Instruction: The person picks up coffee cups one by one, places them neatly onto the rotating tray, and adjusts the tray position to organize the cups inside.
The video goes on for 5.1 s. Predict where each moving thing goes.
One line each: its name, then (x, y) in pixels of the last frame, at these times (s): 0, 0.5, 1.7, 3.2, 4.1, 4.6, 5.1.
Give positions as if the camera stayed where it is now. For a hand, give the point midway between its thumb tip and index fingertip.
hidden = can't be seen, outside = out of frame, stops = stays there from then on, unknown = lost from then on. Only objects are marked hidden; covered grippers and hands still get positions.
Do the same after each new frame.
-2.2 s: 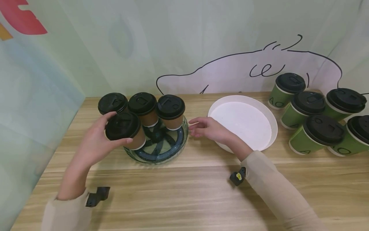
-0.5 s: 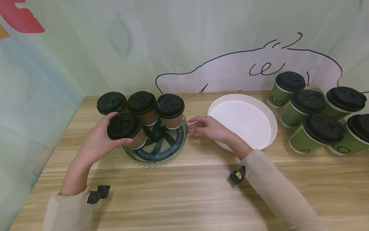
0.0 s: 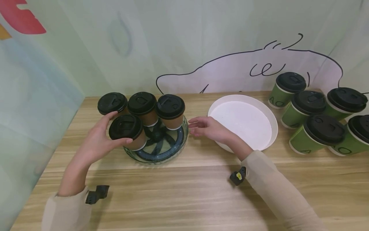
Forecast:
brown coffee cup with black lid: (128, 132) (128, 132) (129, 127) (130, 124) stops
brown coffee cup with taped black lid: (114, 105) (114, 105) (114, 105) hidden (109, 107) (104, 112) (101, 116)
brown coffee cup with black lid: (144, 108) (144, 108) (149, 106) (151, 105) stops
brown coffee cup with black lid: (171, 111) (171, 111) (174, 115) (175, 117) stops
left hand: (118, 124) (111, 119) (98, 106) unknown

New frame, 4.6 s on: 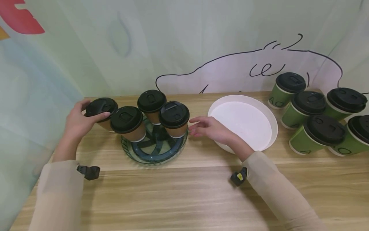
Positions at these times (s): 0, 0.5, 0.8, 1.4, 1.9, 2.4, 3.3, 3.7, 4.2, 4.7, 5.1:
brown coffee cup with taped black lid: (103, 112) (100, 116) (97, 118) (91, 127) (91, 137) (99, 144) (109, 148) (119, 146) (134, 142) (142, 143) (146, 143)
left hand: (94, 105) (88, 107) (84, 109) (76, 118) (75, 129) (86, 137) (96, 140) (106, 137) (123, 134) (133, 135) (137, 137)

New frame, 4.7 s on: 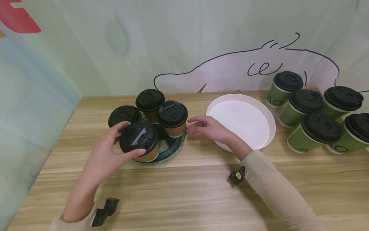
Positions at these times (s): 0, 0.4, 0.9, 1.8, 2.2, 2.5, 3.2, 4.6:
left hand: (131, 135) (135, 136) (137, 136) (137, 135) (135, 134) (134, 133) (143, 124) (202, 121)
right hand: (183, 126) (183, 126) (183, 126) (182, 126) (183, 126) (183, 126) (186, 121) (222, 102)

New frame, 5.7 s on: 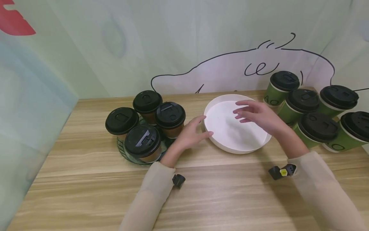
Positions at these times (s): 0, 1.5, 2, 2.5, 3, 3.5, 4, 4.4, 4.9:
right hand: (228, 109) (266, 103) (288, 104) (303, 110) (306, 114) (306, 115) (308, 120) (306, 119) (306, 116)

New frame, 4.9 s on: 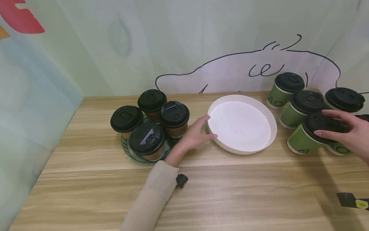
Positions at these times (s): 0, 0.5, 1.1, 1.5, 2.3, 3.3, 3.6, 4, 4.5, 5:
green coffee cup with black lid: (314, 133) (315, 131) (314, 127) (310, 122) (289, 116) (262, 112) (256, 112) (246, 112) (232, 111) (225, 108)
right hand: (310, 118) (312, 115) (314, 111) (307, 105) (285, 101) (258, 99) (250, 99) (239, 100) (224, 99) (218, 97)

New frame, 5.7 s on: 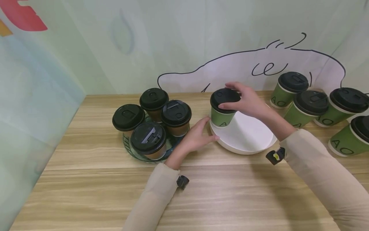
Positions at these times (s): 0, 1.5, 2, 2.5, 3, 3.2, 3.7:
green coffee cup with black lid: (224, 107) (224, 105) (226, 102) (228, 99) (230, 97) stops
right hand: (215, 96) (240, 92) (242, 94) (245, 96) (250, 97) (252, 98) (258, 99)

